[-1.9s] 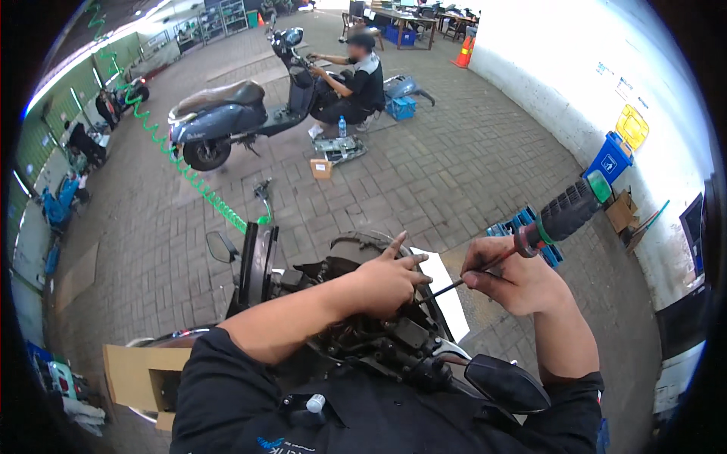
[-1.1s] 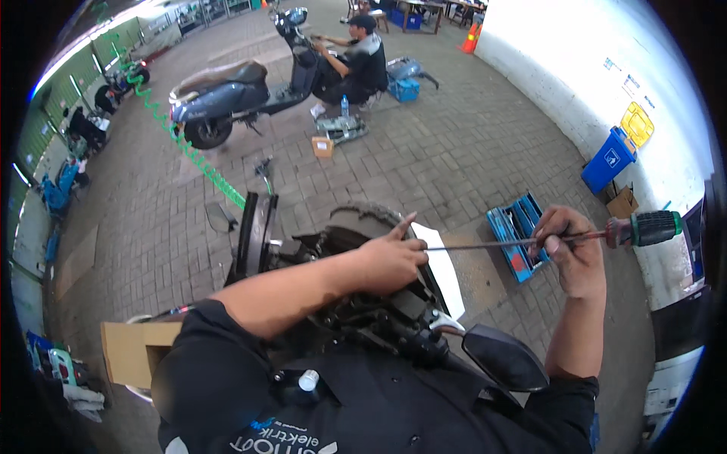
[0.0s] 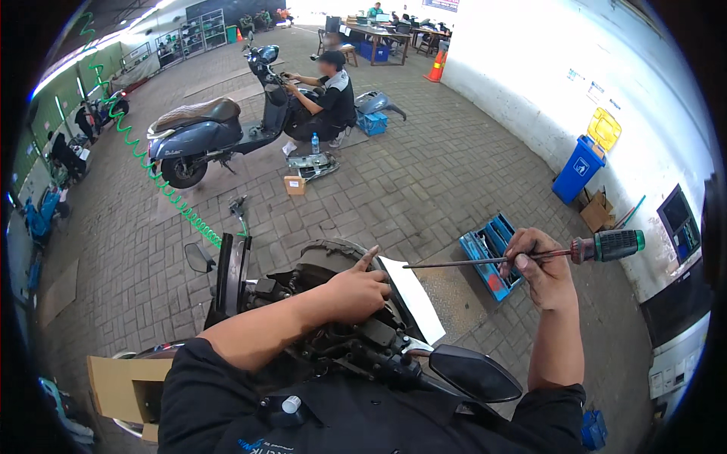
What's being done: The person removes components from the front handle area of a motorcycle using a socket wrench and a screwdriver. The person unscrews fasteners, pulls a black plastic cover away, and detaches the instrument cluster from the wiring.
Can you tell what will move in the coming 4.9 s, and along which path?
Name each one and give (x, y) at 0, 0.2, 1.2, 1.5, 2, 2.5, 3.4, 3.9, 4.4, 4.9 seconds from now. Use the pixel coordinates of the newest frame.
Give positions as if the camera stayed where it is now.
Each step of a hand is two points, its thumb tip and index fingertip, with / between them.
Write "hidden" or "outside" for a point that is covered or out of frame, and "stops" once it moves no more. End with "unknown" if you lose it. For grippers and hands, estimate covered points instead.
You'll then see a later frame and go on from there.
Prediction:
long screwdriver with green and black handle: (565, 252) (562, 250) (559, 265) (563, 267) (563, 258) (328, 155) (273, 187) (279, 188) (258, 184) (262, 175)
left hand: (363, 307)/(369, 307) (361, 308)/(368, 304) (358, 311)/(364, 306) (361, 309)/(367, 304) (294, 292)/(290, 298) (280, 343)/(278, 336) (282, 371)/(288, 366) (286, 371)/(294, 366) (244, 208)/(229, 192) (273, 168)/(255, 161)
right hand: (516, 257)/(515, 259) (510, 257)/(510, 258) (513, 266)/(513, 268) (516, 266)/(515, 268) (542, 240)/(509, 252) (292, 171)/(314, 205) (252, 207)/(282, 225) (259, 208)/(287, 225) (265, 213)/(279, 224) (267, 135)/(276, 123)

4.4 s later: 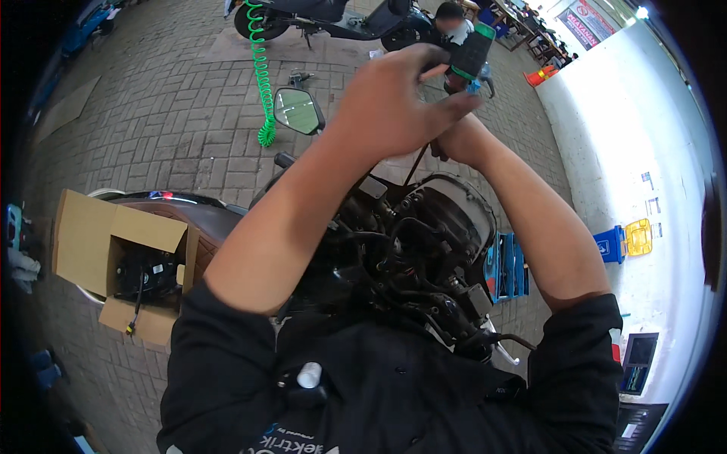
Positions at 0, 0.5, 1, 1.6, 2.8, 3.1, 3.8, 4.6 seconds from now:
long screwdriver with green and black handle: (453, 89) (456, 82) (459, 96) (454, 100) (462, 104) (466, 111) (464, 109) (450, 101)
left hand: (457, 106)/(434, 74) (478, 87)/(455, 63) (476, 105)/(454, 92) (448, 123)/(440, 119) (447, 148)/(435, 141) (439, 164)/(428, 159) (424, 172)/(414, 166) (382, 200)/(379, 190)
right hand: (417, 114)/(420, 133) (507, 61)/(499, 52) (470, 42)/(479, 24) (471, 47)/(473, 27) (443, 113)/(444, 106) (440, 113)/(427, 117) (429, 129)/(450, 141) (430, 131)/(444, 135)

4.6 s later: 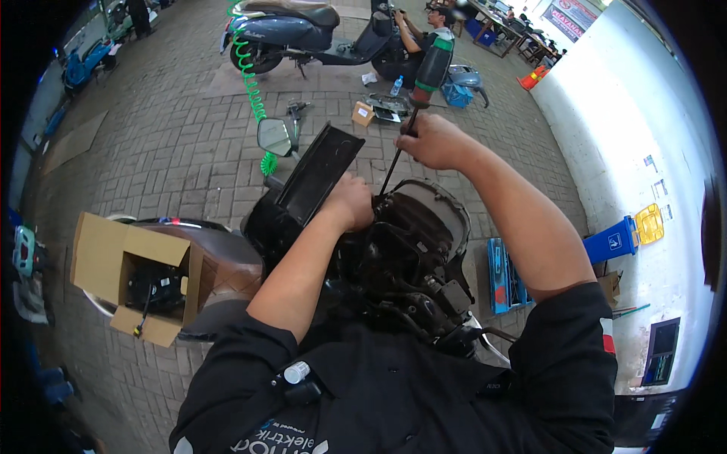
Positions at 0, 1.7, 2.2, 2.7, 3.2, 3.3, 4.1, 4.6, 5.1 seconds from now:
long screwdriver with green and black handle: (416, 110) (402, 100) (473, 75) (463, 193) (451, 188) (449, 187) (449, 180) (456, 156) (466, 161)
round black headlight unit: (420, 225) (420, 225) (420, 225) (420, 225) (426, 215) (422, 215) (427, 213) (443, 196) (454, 207)
left hand: (367, 212)/(366, 203) (360, 205)/(358, 200) (366, 206)/(366, 199) (366, 207)/(364, 198) (362, 211)/(359, 200) (360, 212)/(358, 202) (350, 204)/(362, 195) (357, 193)/(367, 182) (366, 204)/(379, 185)
right hand: (398, 141)/(415, 143) (383, 129)/(393, 136) (471, 66)/(460, 77) (455, 220)/(475, 195) (432, 235)/(455, 187) (431, 233)/(455, 185) (433, 217)/(456, 181) (447, 198)/(463, 157) (457, 205)/(474, 163)

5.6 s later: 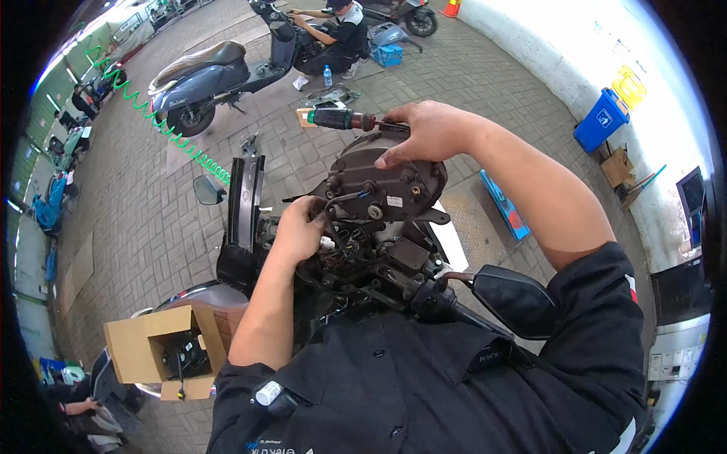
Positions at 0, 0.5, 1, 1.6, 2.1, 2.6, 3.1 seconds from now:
long screwdriver with green and black handle: (378, 124) (387, 120) (392, 129) (538, 91) (573, 148) (543, 276) (465, 328)
round black headlight unit: (384, 179) (398, 181) (407, 185) (507, 148) (592, 174) (524, 298) (450, 344)
left hand: (324, 216)/(325, 205) (334, 223)/(334, 207) (335, 209)/(328, 203) (249, 298)/(266, 313) (310, 337)/(317, 351) (343, 364)/(342, 372) (342, 400)/(336, 397)
right hand: (384, 167)/(393, 125) (404, 174)/(406, 118) (413, 180)/(408, 122) (546, 134)/(540, 101) (617, 190)/(604, 185) (534, 294)/(539, 281) (461, 350)/(470, 327)

